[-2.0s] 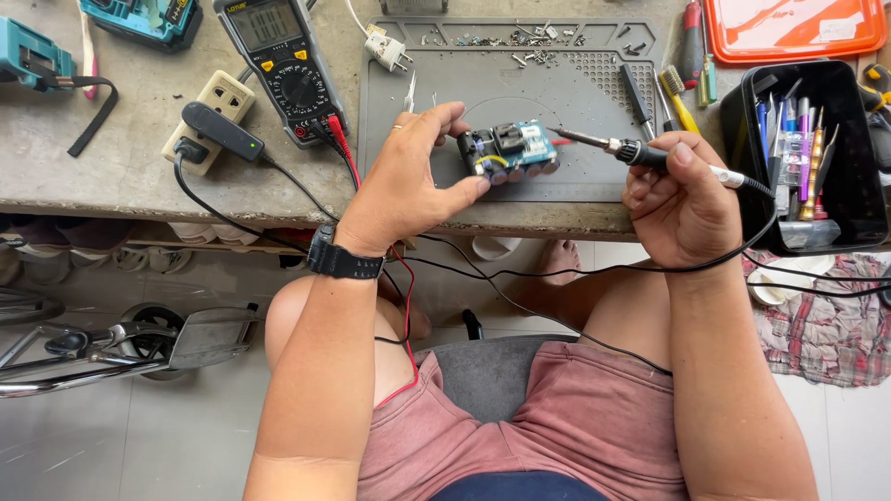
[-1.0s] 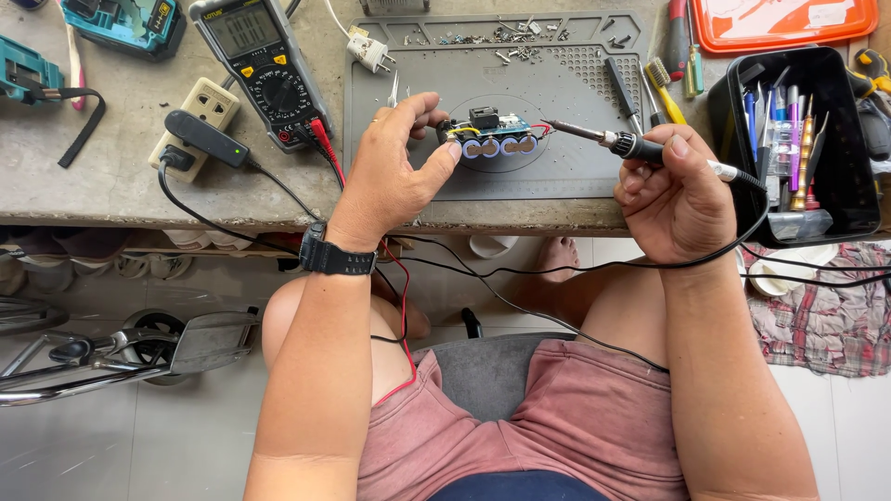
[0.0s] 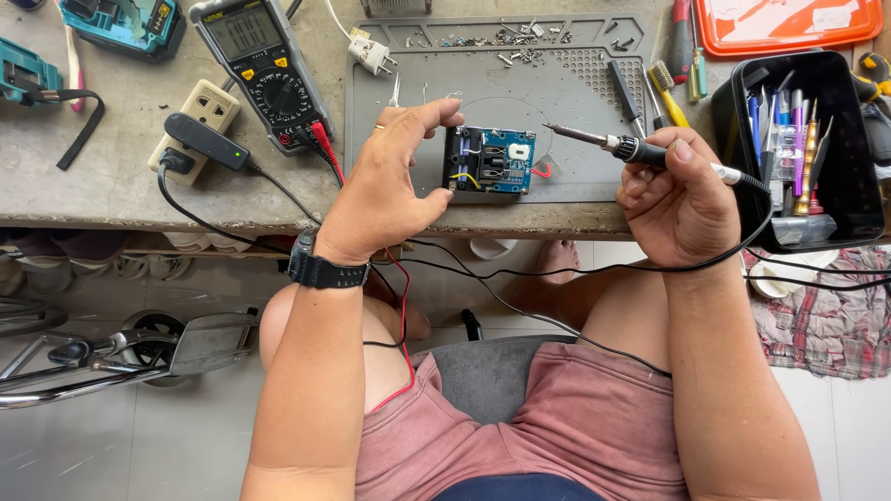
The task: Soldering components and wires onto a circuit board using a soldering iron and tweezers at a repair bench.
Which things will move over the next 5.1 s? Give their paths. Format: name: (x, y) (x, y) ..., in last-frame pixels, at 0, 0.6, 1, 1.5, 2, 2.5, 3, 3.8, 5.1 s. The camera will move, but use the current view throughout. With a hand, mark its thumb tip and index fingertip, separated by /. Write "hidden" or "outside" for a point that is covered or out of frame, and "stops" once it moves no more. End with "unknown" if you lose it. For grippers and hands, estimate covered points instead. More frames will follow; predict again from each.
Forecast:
battery pack with blue circuit board: (490, 160) (493, 164) (492, 163) (487, 163) (483, 157) (524, 147) stops
soldering iron: (643, 153) (642, 153) (642, 153) (641, 154) (640, 152) (650, 147) (635, 164) (634, 202) (574, 163)
piece of solder wire: hidden hidden hidden hidden hidden (490, 170) (464, 158) (489, 186) (524, 208)
left hand: (439, 191)/(456, 104) (435, 192)/(465, 114) (435, 191)/(463, 114) (432, 194)/(455, 113) (485, 211)/(441, 140) (546, 256)/(534, 189) (446, 159)/(460, 136) (476, 158)/(487, 172) (511, 179)/(525, 174)
right hand: (674, 151)/(655, 144) (672, 152)/(654, 145) (672, 152)/(652, 146) (670, 152)/(651, 145) (670, 151)/(651, 144) (682, 142)/(666, 139) (662, 166)/(651, 157) (665, 208)/(651, 195) (559, 203)/(562, 194)

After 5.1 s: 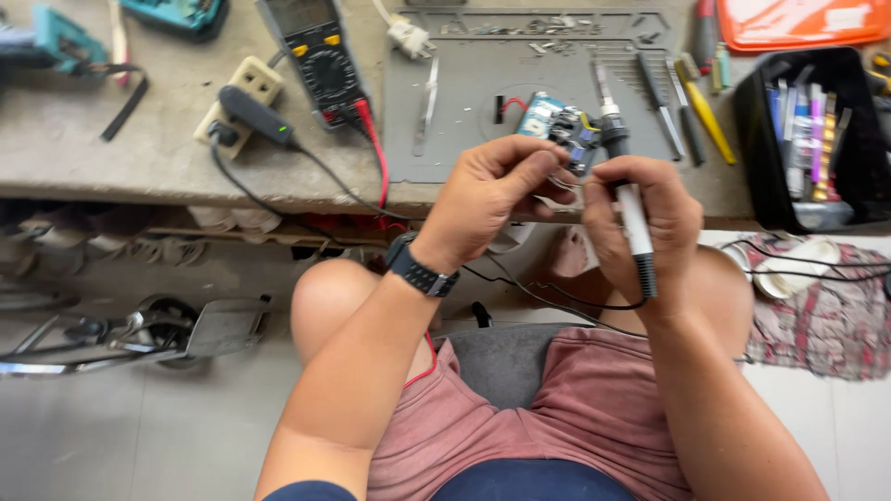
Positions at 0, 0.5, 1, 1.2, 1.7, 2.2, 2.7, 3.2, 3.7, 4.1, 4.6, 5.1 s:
soldering iron: (615, 143) (624, 123) (681, 165) (677, 180) (644, 189) stops
piece of solder wire: (560, 189) (537, 190) (525, 159) (525, 155) (532, 154) (533, 149) (536, 148) (536, 148) (537, 149) hidden hidden hidden
left hand: (556, 156)/(569, 152) (530, 165)/(532, 174) (500, 143)/(513, 138) (512, 139)/(521, 132) (526, 143)/(523, 150) (529, 137)/(526, 139) (533, 138)/(530, 139) (533, 138)/(530, 139) (533, 139)/(530, 141) (527, 144)/(517, 110) (536, 151)/(520, 104) (538, 147)/(516, 104)
right hand: (597, 182)/(604, 172) (604, 155)/(616, 151) (705, 184)/(698, 158) (714, 188)/(689, 173) (664, 187)/(662, 185) stops

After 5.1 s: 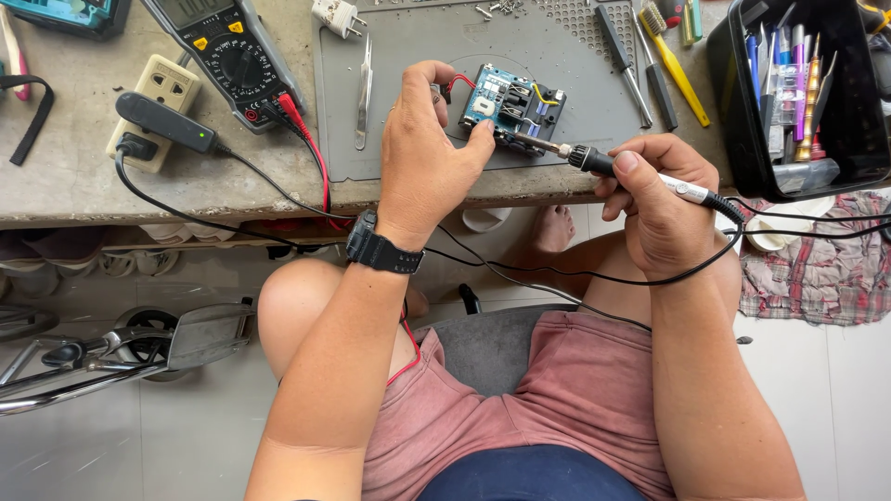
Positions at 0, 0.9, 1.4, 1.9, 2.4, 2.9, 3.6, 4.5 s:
soldering iron: (599, 163) (596, 162) (598, 161) (604, 159) (596, 160) (606, 157) (631, 145) (656, 108)
right hand: (620, 159)/(617, 159) (618, 157)/(615, 157) (619, 159)/(618, 156) (627, 154)/(625, 154) (617, 157)/(615, 156) (630, 153)/(626, 155) (663, 148)/(652, 141) (622, 155)/(642, 131)

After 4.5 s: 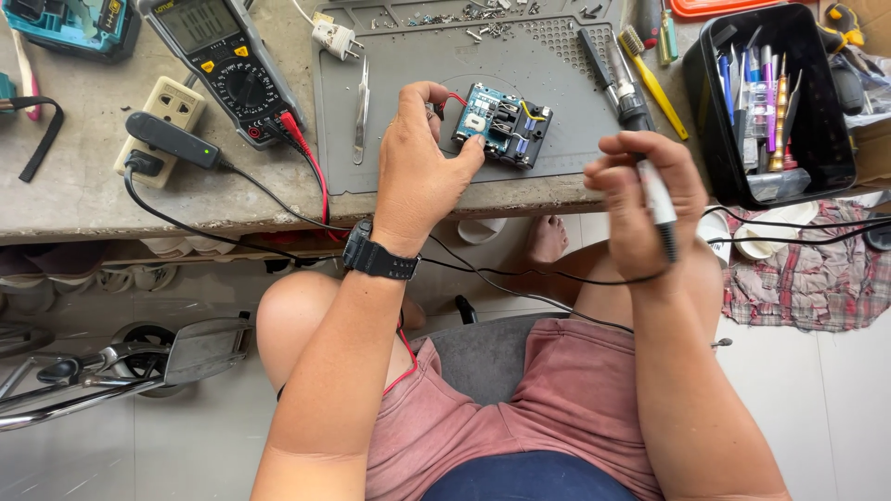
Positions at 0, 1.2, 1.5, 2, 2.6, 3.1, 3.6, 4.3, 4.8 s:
soldering iron: (636, 122) (582, 115) stops
right hand: (607, 166)/(624, 144) (532, 169)/(553, 136) stops

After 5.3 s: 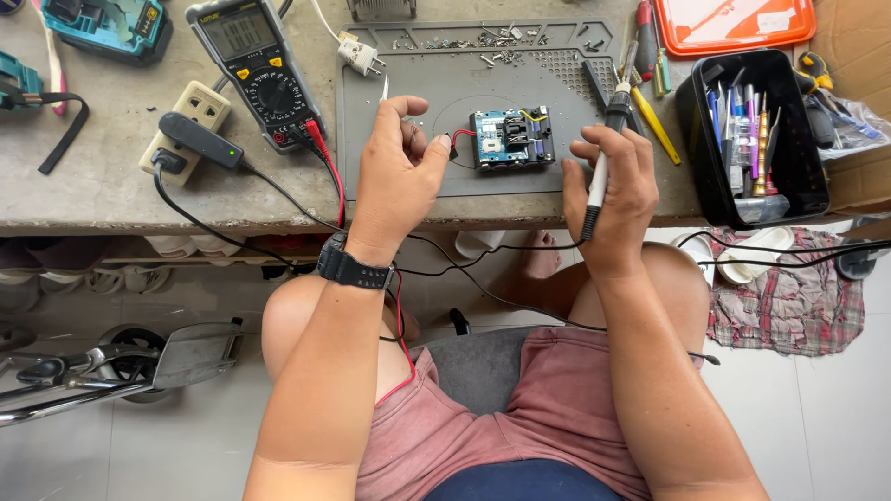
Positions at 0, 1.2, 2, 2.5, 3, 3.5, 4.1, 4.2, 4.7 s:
soldering iron: (615, 118) (618, 138) (589, 158) (583, 156) (577, 157) stops
piece of solder wire: (416, 127) (433, 130) (462, 153) (464, 153) (463, 157) (461, 157) (463, 157) (464, 157) (454, 157)
left hand: (439, 142)/(425, 113) (424, 131)/(436, 107) (446, 134)/(447, 147) (454, 146)/(454, 152) (451, 150)/(452, 156) (451, 150)/(452, 157) (449, 151)/(456, 152) (450, 150)/(457, 151) (444, 135)/(441, 117)
right hand: (573, 160)/(585, 136) (631, 165)/(629, 133) (612, 147)/(611, 151) (602, 145)/(604, 152) (592, 146)/(594, 151) stops

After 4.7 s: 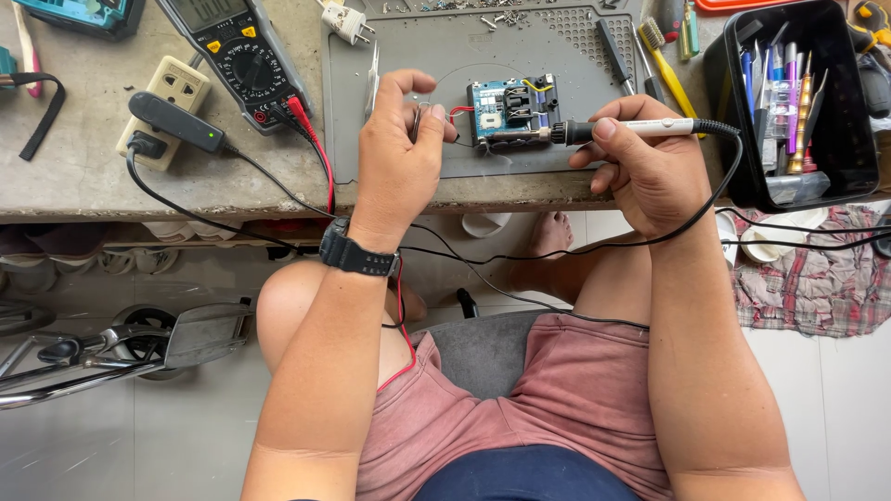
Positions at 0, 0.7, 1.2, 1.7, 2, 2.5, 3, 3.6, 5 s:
left hand: (437, 112)/(433, 91) (473, 128)/(454, 85) (473, 129)/(454, 101) (473, 131)/(444, 102) (474, 132)/(441, 100) (471, 132)/(440, 104) (474, 132)/(439, 102) stops
right hand: (598, 125)/(601, 123) (597, 129)/(602, 124) (598, 128)/(602, 125) (597, 130)/(600, 124) (606, 127)/(608, 124) (604, 138)/(605, 131) (596, 138)/(601, 130) (598, 139)/(599, 130) (593, 145)/(597, 135)

